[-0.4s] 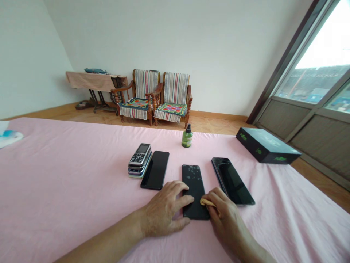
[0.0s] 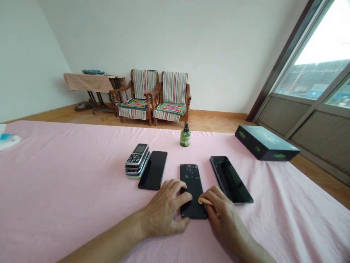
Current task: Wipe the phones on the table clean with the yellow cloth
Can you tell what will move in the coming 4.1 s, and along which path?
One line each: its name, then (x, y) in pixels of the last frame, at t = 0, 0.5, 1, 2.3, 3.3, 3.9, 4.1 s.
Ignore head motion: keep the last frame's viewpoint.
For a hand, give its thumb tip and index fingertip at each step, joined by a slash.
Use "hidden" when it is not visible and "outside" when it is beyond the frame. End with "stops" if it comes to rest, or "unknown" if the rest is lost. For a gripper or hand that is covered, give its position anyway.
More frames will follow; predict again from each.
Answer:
yellow cloth: (205, 201) (204, 201) (204, 201) (182, 165) (198, 175) (205, 215) (200, 193)
left hand: (185, 220)/(193, 202) (184, 218)/(193, 201) (184, 218)/(192, 202) (191, 227)/(192, 189) (191, 225)/(191, 189) (191, 224)/(191, 189) (189, 224)/(191, 190)
right hand: (207, 204)/(200, 208) (208, 204)/(200, 207) (207, 203)/(199, 208) (185, 164)/(179, 166) (202, 178)/(196, 179) (212, 220)/(200, 219) (205, 197)/(197, 199)

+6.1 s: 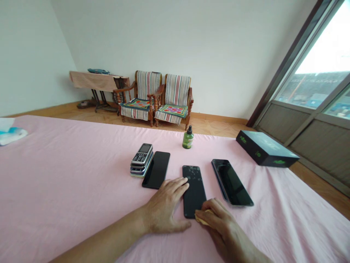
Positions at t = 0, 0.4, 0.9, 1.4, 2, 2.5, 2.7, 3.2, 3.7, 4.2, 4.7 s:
dark blue smartphone with smudged screen: (194, 191) (194, 191) (194, 194) (193, 196) (187, 184) (185, 181) (183, 182) (184, 186) (183, 183) (183, 182) (186, 182)
yellow cloth: (201, 218) (211, 201) (215, 208) (212, 213) (215, 181) (199, 173) (189, 185) (205, 176) (185, 196) (184, 188) (210, 178)
left hand: (189, 228)/(191, 187) (188, 221)/(192, 191) (189, 223)/(194, 193) (192, 230)/(194, 194) (182, 195)/(188, 188) (180, 200)/(187, 191) (180, 199)/(187, 192) (179, 200)/(187, 190) (179, 199)/(182, 201) (177, 195)/(179, 200) (176, 195)/(178, 200)
right hand: (205, 219)/(195, 223) (209, 198)/(205, 203) (204, 197)/(202, 199) (204, 200)/(200, 201) (210, 172)/(207, 171) (198, 172)/(191, 170) (191, 186)/(181, 182) (204, 177)/(196, 172) (186, 192)/(175, 186) (186, 189)/(177, 182) (211, 168)/(205, 171)

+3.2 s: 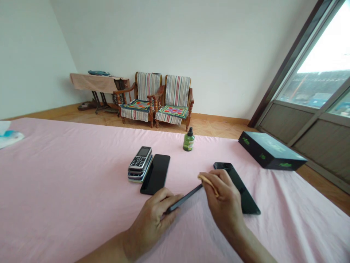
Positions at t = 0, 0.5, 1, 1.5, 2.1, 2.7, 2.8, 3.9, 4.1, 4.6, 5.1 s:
dark blue smartphone with smudged screen: (185, 198) (185, 195) (185, 192) (187, 192) (186, 191) (182, 186) (186, 185) (185, 186) (185, 185) (183, 182) (183, 190)
yellow cloth: (208, 183) (186, 206) (185, 196) (213, 183) (209, 192) (208, 195) (200, 206) (206, 195) (200, 202) (181, 226) (189, 226)
left hand: (180, 209)/(188, 198) (180, 208)/(184, 210) (178, 203)/(180, 209) (177, 203)/(179, 208) (175, 201)/(176, 208) (171, 191)/(168, 201) (174, 193)/(171, 202) (177, 200)/(175, 207) (177, 200)/(176, 206) (174, 199)/(174, 204) (173, 197)/(174, 203)
right hand: (206, 183)/(198, 178) (188, 201)/(175, 194) (188, 197)/(178, 190) (213, 173)/(208, 176) (209, 176)/(205, 181) (204, 179)/(203, 185) (196, 183)/(197, 192) (208, 177)/(205, 180) (202, 182)/(197, 187) (179, 201)/(172, 213) (180, 203)/(178, 212)

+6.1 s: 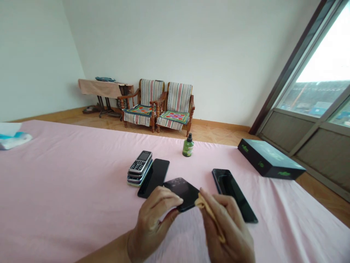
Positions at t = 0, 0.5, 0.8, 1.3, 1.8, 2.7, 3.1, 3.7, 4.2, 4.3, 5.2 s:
dark blue smartphone with smudged screen: (183, 193) (189, 188) (183, 186) (185, 188) (187, 187) (186, 187) (187, 191) (187, 201) (184, 201) stops
yellow cloth: (208, 212) (183, 216) (201, 207) (202, 215) (198, 221) (206, 207) (206, 207) (206, 196) (191, 176) (191, 179) (187, 175)
left hand: (179, 206)/(185, 204) (179, 213)/(183, 212) (177, 211)/(181, 206) (175, 212)/(181, 206) (174, 215)/(182, 210) (171, 209)/(177, 207) (172, 214)/(177, 211) (182, 231)/(179, 237) stops
right hand: (205, 209)/(199, 193) (194, 227)/(182, 208) (205, 210)/(196, 194) (202, 213)/(193, 204) (200, 219)/(190, 208) (202, 204)/(195, 202) (201, 198)/(196, 201) (201, 192)/(196, 192) (193, 176)/(187, 178) (193, 180)/(187, 180) (186, 174)/(183, 175)

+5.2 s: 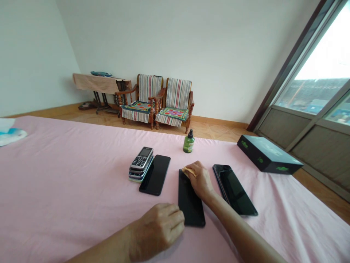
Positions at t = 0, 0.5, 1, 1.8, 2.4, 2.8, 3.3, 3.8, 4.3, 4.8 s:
dark blue smartphone with smudged screen: (191, 198) (191, 198) (191, 198) (191, 198) (190, 188) (187, 187) (189, 193) (187, 198) (190, 204) (190, 206)
yellow cloth: (188, 171) (184, 186) (185, 203) (205, 202) (204, 210) (198, 226) (204, 199) (203, 203) (199, 179) (196, 189)
left hand: (183, 224)/(182, 229) (185, 225)/(182, 231) (185, 219)/(185, 217) (182, 222)/(188, 213) (187, 212)/(187, 200) (190, 214)/(194, 214) (177, 206)/(180, 205) (180, 212)/(184, 197) (188, 238)/(191, 219) (188, 240)/(195, 224)
right hand: (188, 170)/(184, 171) (185, 184)/(177, 186) (186, 204)/(176, 208) (199, 197)/(196, 203) (198, 207)/(194, 207) (192, 224)/(185, 219) (201, 198)/(195, 200) (199, 198)/(195, 204) (199, 178)/(194, 179) (198, 189)/(190, 190)

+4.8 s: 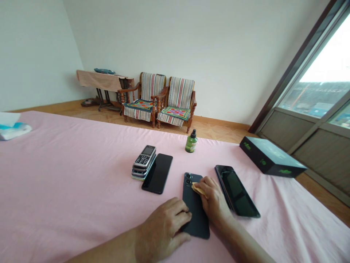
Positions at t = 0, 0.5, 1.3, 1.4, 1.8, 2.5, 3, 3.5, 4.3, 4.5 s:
yellow cloth: (198, 188) (197, 194) (192, 178) (193, 182) (198, 206) (200, 208) (200, 208) (200, 208) (195, 183) (190, 179)
left hand: (190, 239)/(197, 224) (185, 225)/(189, 228) (186, 223)/(188, 228) (185, 222)/(190, 226) (184, 202)/(193, 190) (192, 190)/(195, 177) (191, 189)/(195, 181) (190, 188)/(196, 182) (183, 231)/(190, 223) (188, 231)/(190, 224)
right hand: (200, 189)/(192, 189) (200, 195)/(192, 198) (196, 178)/(191, 183) (197, 183)/(191, 188) (203, 211)/(194, 211) (203, 209)/(193, 210) (204, 209)/(194, 210) (204, 211)/(194, 211) (200, 185)/(193, 189) (195, 181)/(188, 186)

